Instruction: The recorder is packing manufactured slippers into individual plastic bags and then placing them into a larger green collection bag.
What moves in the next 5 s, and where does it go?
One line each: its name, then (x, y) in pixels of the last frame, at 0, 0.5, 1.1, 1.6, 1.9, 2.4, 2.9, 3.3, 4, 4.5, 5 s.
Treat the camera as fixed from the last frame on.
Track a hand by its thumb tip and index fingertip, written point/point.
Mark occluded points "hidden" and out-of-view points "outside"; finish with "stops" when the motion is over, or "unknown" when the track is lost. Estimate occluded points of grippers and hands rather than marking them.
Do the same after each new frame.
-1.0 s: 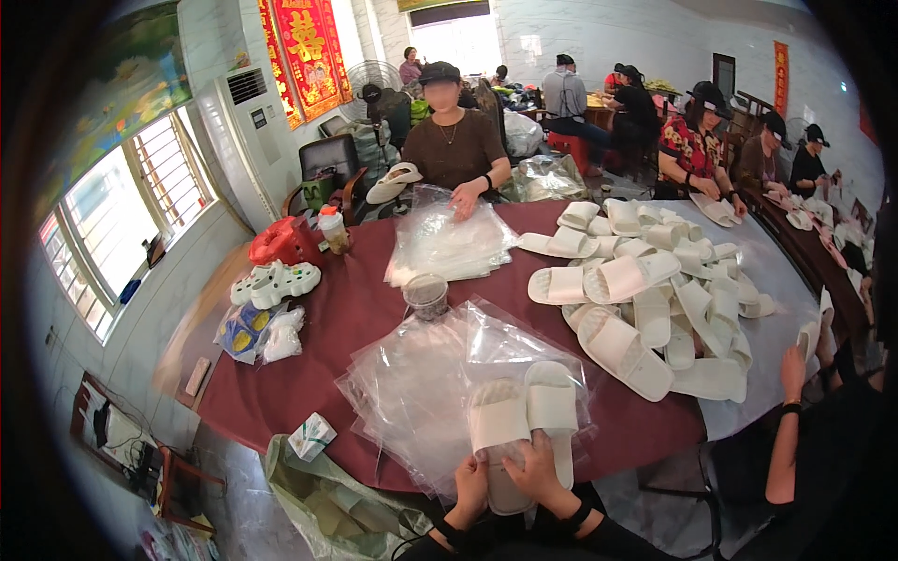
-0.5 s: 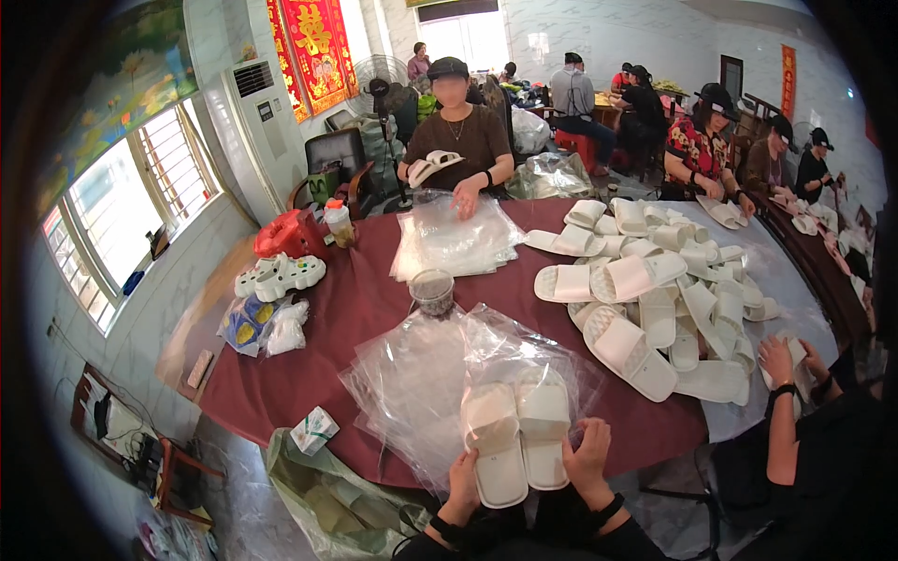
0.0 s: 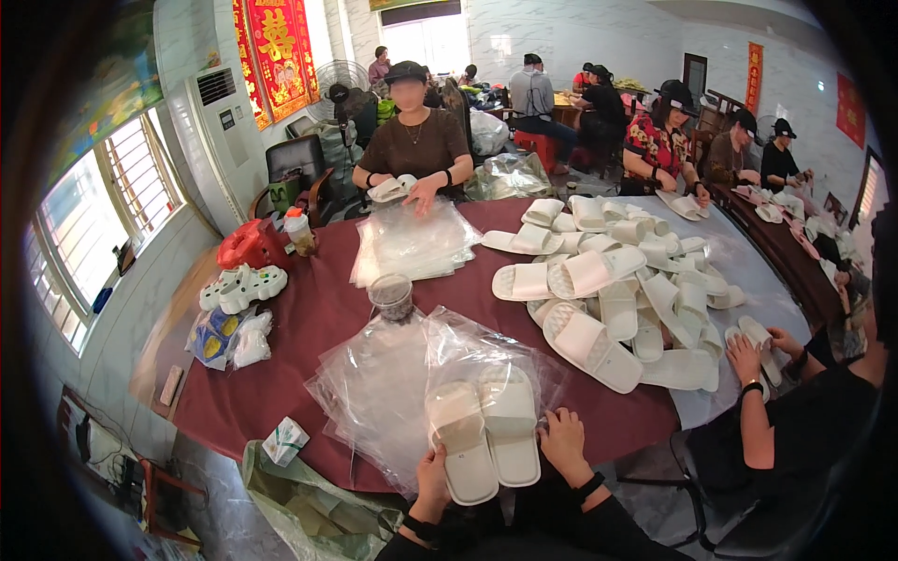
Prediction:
pair of white slippers: (484, 435) (481, 426) (458, 406) (499, 434) (490, 416) (460, 370) (475, 435) (473, 427) (467, 405) (470, 396) (469, 394)
clear plastic bag: (488, 424) (487, 421) (467, 422) (499, 442) (485, 434) (465, 400) (479, 440) (476, 432) (470, 412) (473, 405) (471, 403)
left hand: (441, 444)/(450, 443) (424, 426)/(431, 435) (374, 399)/(379, 421) (396, 437)/(400, 458) (379, 427)/(386, 450) (384, 404)/(386, 424) (441, 481)/(431, 488) (490, 451)/(499, 423) (477, 437)/(483, 409) (454, 427)/(458, 398) (462, 434)/(449, 398)
right hand: (541, 431)/(547, 417) (553, 406)/(551, 407) (563, 372)/(566, 366) (585, 374)/(589, 356) (589, 354)/(595, 334) (566, 339)/(568, 325) (557, 442)/(565, 435) (503, 485)/(496, 500) (487, 474)/(482, 479) (519, 444)/(514, 444) (517, 434)/(514, 428)

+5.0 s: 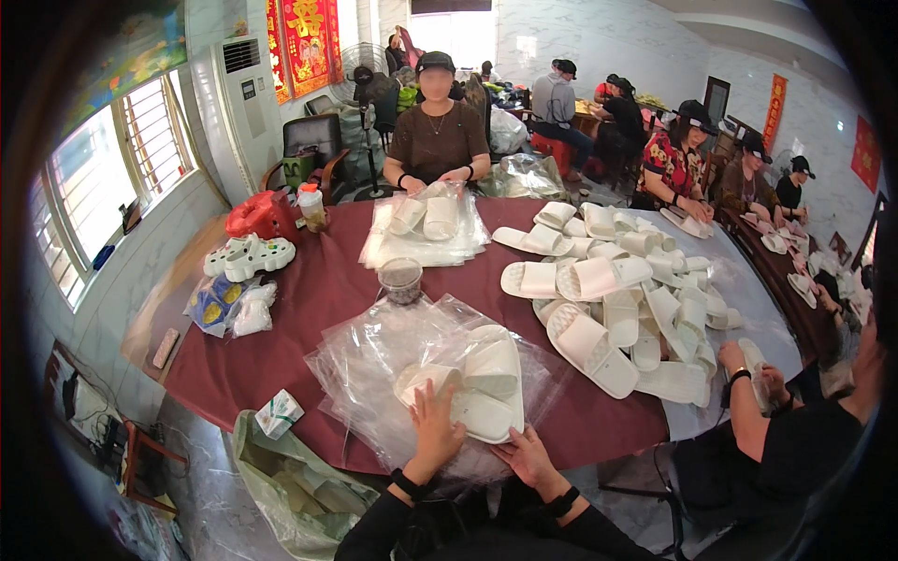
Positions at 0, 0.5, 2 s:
pair of white slippers: (469, 384) (460, 388) (486, 409)
clear plastic bag: (470, 394) (462, 400) (487, 411)
left hand: (458, 424)/(450, 386) (427, 420)/(399, 395) (523, 416)/(532, 390)
right hand: (512, 429)/(509, 423) (499, 442)/(499, 430) (540, 435)/(540, 423)

